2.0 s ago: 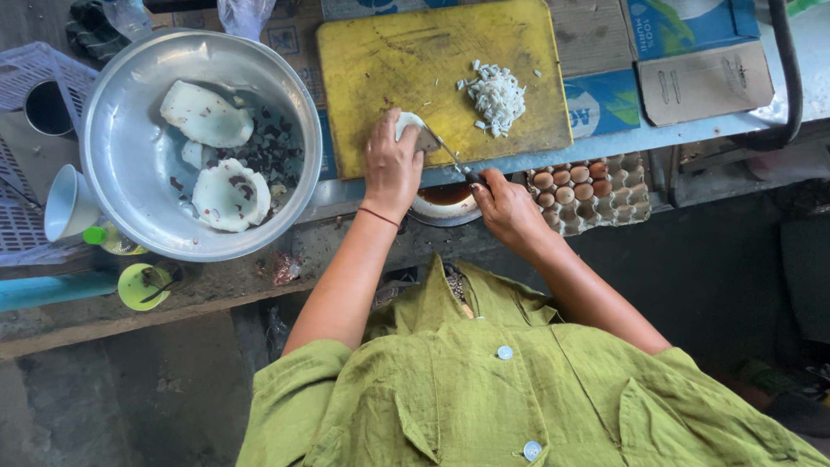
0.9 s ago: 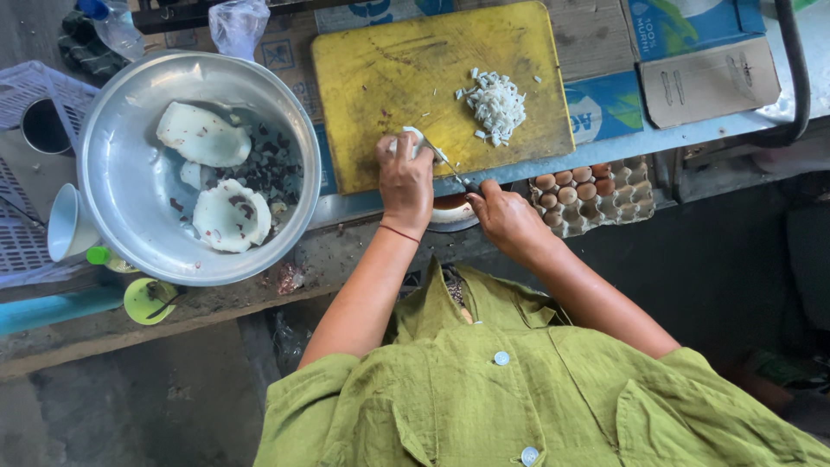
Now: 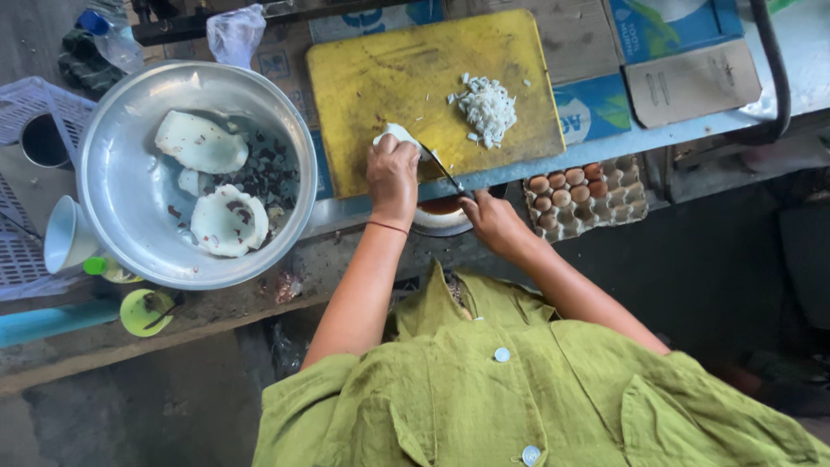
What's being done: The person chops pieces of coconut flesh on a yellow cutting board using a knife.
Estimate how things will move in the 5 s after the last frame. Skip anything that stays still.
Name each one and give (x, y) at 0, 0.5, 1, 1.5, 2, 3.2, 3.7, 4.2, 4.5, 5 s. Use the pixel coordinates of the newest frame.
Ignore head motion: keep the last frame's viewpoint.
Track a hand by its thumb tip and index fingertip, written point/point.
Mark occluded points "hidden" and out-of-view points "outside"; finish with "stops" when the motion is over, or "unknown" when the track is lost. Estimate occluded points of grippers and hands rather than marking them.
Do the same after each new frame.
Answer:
kitchen knife with dark handle: (445, 173) (440, 163) (443, 164) (434, 156) (441, 159) (453, 156) (447, 176) (444, 181) (437, 176) (438, 173)
left hand: (416, 155)/(415, 156) (413, 151)/(413, 152) (418, 155)/(416, 157) (416, 153)/(414, 151) (413, 152)/(410, 150) (420, 157)/(416, 146) (414, 159)/(407, 155) (410, 158)/(403, 154) (410, 159)/(403, 156) (408, 144)/(394, 124)
right hand: (463, 199)/(472, 197) (456, 185)/(473, 192) (458, 186)/(475, 195) (447, 177)/(462, 187) (456, 182)/(472, 190) (468, 181)/(478, 188) (461, 201)/(469, 195) (452, 198)/(463, 198) (444, 191)/(458, 192) (444, 190)/(459, 193)

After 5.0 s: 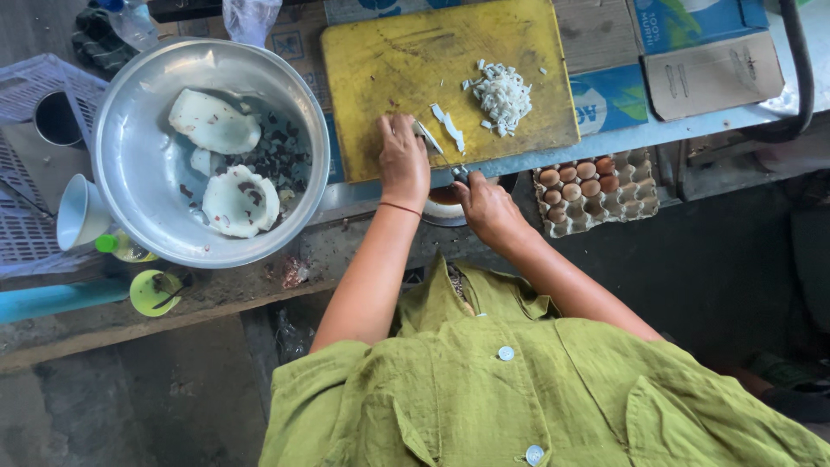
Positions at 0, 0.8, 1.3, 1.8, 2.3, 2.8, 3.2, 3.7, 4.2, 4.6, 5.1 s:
kitchen knife with dark handle: (451, 166) (439, 150) (438, 150) (433, 137) (446, 163) (445, 174) (433, 169) (433, 175) (421, 164) (419, 147) (429, 128)
white chunk of coconut flesh: (415, 132) (407, 124) (412, 122) (406, 127) (405, 136) stops
left hand: (421, 134)/(408, 114) (416, 130)/(395, 108) (420, 132)/(407, 114) (409, 129)/(393, 112) (400, 145)/(397, 122) (404, 148)/(394, 125) (390, 143)/(395, 131) (390, 151)/(394, 136) (397, 143)/(399, 136) stops
right hand: (456, 184)/(472, 186) (445, 171)/(459, 187) (443, 170)/(452, 194) (442, 160)/(448, 180) (454, 183)/(467, 182) (453, 180)/(462, 183) (445, 190)/(455, 183) (442, 192)/(456, 191) (434, 175)/(450, 179) (432, 167)/(436, 173) (444, 148)/(454, 155)

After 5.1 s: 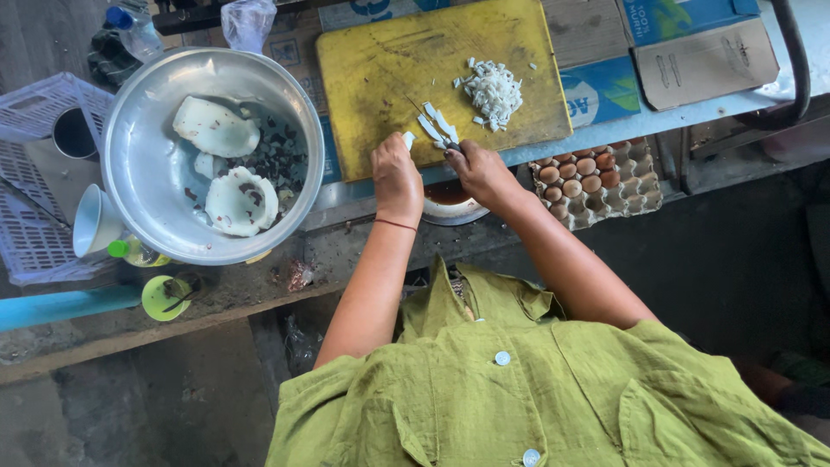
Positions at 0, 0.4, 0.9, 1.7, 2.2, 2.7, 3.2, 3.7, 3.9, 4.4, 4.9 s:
kitchen knife with dark handle: (434, 132) (438, 175) (429, 161) (432, 138) (435, 177) (428, 165) (422, 157) (434, 166) (437, 171) (433, 169) (413, 148)
right hand: (449, 151)/(460, 158) (450, 193)/(462, 189) (440, 181)/(456, 184) (445, 158)/(454, 168) (447, 194)/(464, 193) (436, 180)/(453, 186) (436, 176)/(445, 182) (445, 181)/(460, 185) (447, 188)/(464, 190) (447, 192)/(465, 192) (427, 172)/(442, 183)

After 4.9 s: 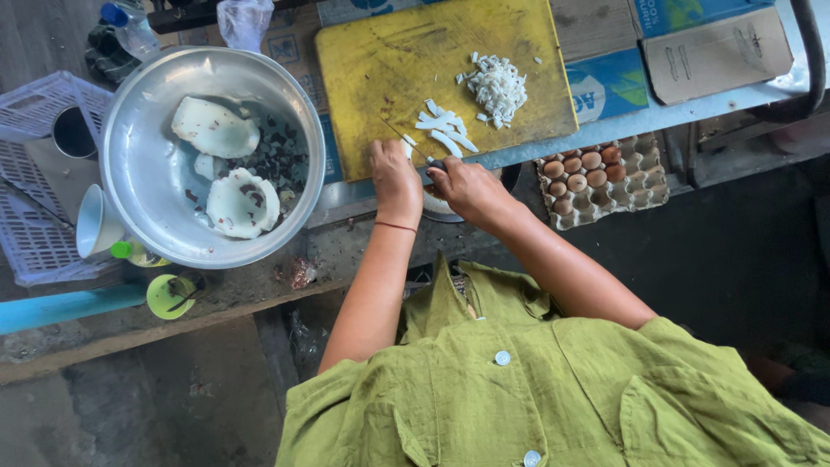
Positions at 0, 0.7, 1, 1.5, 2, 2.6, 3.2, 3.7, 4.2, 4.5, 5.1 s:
kitchen knife with dark handle: (415, 147) (429, 134) (434, 168) (430, 165) (428, 155) (437, 173) (437, 173) (419, 156) (426, 148) (427, 152) (433, 171)
right hand: (429, 170)/(444, 182) (452, 165)/(463, 175) (447, 184)/(462, 187) (439, 181)/(455, 185) (451, 172)/(455, 189) (446, 186)/(465, 189) (450, 190)/(469, 192) (432, 173)/(450, 183) (448, 164)/(458, 190) (446, 170)/(457, 177) (446, 188)/(462, 191)

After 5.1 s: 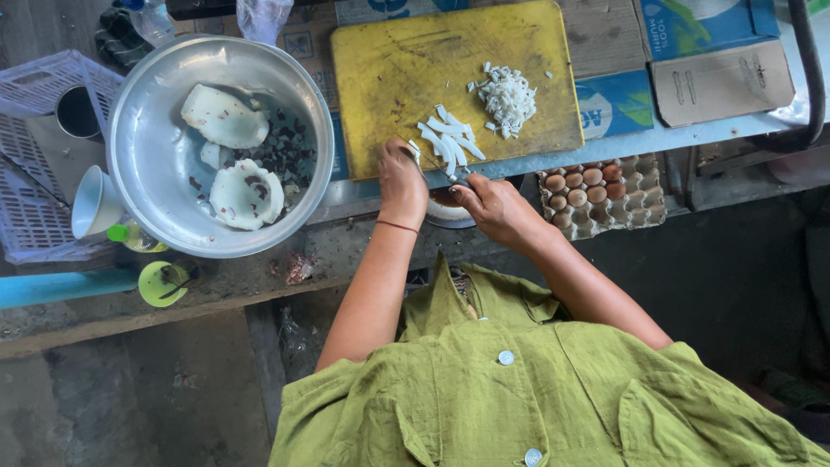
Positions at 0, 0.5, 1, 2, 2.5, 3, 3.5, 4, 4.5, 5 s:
kitchen knife with dark handle: (442, 173) (443, 173) (422, 151) (441, 171) (433, 165) (416, 150) (433, 148) (436, 171) (432, 169) (419, 157)
right hand: (455, 190)/(469, 194) (455, 190)/(471, 194) (442, 175)/(454, 190) (451, 188)/(467, 193) (443, 182)/(457, 191) (435, 173)/(449, 184) (454, 168)/(465, 187) (447, 187)/(462, 194) (443, 186)/(462, 192) (427, 173)/(445, 183)

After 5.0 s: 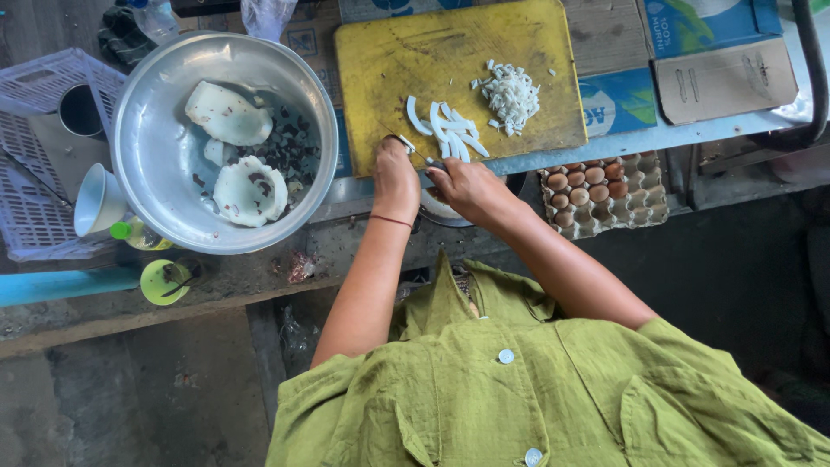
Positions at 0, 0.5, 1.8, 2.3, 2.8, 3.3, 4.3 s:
kitchen knife with dark handle: (421, 156) (424, 156) (430, 168) (405, 145) (425, 149) (435, 168) (429, 172)
right hand: (429, 172)/(447, 182) (447, 178)/(451, 194) (439, 183)/(454, 192) (419, 165)/(432, 187) (450, 163)/(459, 189) (447, 183)/(459, 190) (440, 190)/(464, 195)

